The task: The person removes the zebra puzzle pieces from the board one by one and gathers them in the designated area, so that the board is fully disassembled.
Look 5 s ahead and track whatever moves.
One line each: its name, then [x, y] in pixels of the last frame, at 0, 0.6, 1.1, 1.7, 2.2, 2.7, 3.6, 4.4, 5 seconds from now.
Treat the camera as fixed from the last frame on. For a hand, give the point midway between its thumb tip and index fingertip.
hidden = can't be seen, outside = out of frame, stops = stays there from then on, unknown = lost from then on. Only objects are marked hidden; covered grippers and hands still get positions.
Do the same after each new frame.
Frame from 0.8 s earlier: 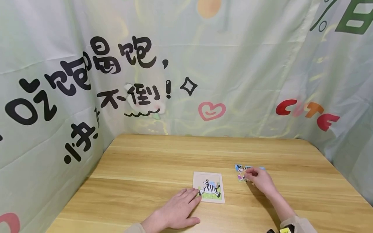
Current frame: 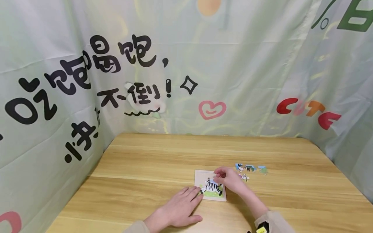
striped zebra torso puzzle piece: [210, 184] [210, 184] [210, 183] [209, 182] [214, 182] [237, 178] [256, 177] [253, 179] [253, 179]
right hand: [218, 178] [214, 187] [214, 187] [213, 183] [219, 181] [242, 178] [261, 178] [260, 178] [248, 175]

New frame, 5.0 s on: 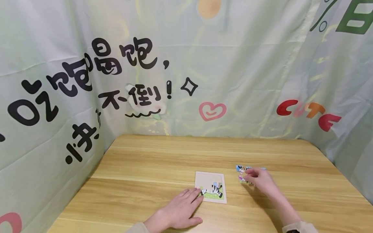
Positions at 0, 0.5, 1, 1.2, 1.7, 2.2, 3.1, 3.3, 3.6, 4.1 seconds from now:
zebra rump and tail puzzle piece: [218, 187] [218, 187] [217, 187] [217, 187] [217, 187] [218, 188] [222, 182] [230, 180] [243, 179] [266, 180]
right hand: [248, 177] [229, 184] [223, 188] [223, 188] [223, 190] [224, 191] [228, 182] [235, 181] [249, 181] [272, 178]

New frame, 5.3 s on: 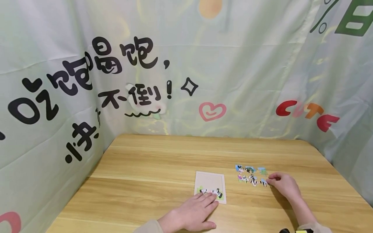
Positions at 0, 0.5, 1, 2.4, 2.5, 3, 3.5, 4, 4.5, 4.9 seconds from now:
green front hoof corner puzzle piece: [202, 191] [202, 191] [202, 191] [204, 190] [205, 190] [204, 190] [204, 190] [208, 186] [232, 184] [245, 188]
right hand: [273, 181] [264, 177] [234, 178] [209, 194] [209, 194] [209, 194] [208, 190] [213, 186] [236, 185] [251, 189]

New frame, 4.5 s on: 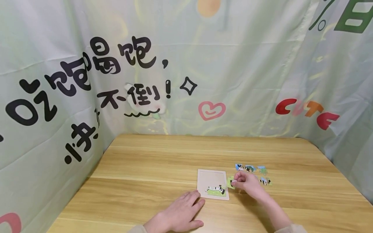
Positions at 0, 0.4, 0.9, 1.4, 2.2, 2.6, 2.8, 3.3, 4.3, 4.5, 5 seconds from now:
green front hoof corner puzzle piece: [232, 183] [245, 187] stops
zebra belly and grass puzzle piece: [213, 192] [213, 192] [213, 192] [213, 192] [213, 192] [213, 192] [213, 192] [212, 191] [211, 189] [211, 189] [224, 183]
right hand: [236, 184] [251, 188] [251, 190] [250, 190] [226, 186] [220, 190] [219, 191] [219, 192] [218, 190] [217, 189] [229, 186]

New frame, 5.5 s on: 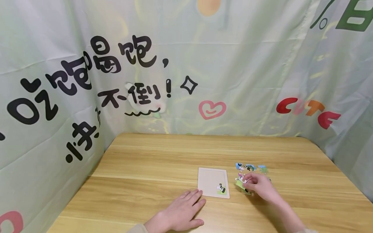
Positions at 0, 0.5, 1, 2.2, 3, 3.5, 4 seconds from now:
zebra belly and grass puzzle piece: [241, 183] [256, 185] [258, 190] stops
right hand: [246, 184] [261, 186] [264, 190] [263, 194] [255, 185] [235, 183] [225, 190]

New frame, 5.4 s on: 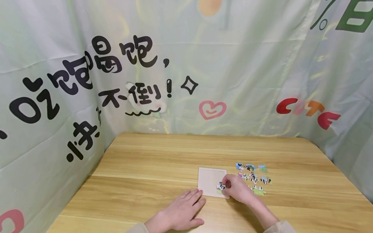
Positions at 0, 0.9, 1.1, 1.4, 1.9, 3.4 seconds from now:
green hind hoof corner puzzle piece: [221, 188] [232, 185] [240, 184] [251, 183] [269, 188] [270, 190]
right hand: [226, 190] [238, 187] [246, 187] [257, 186] [276, 190] [275, 192]

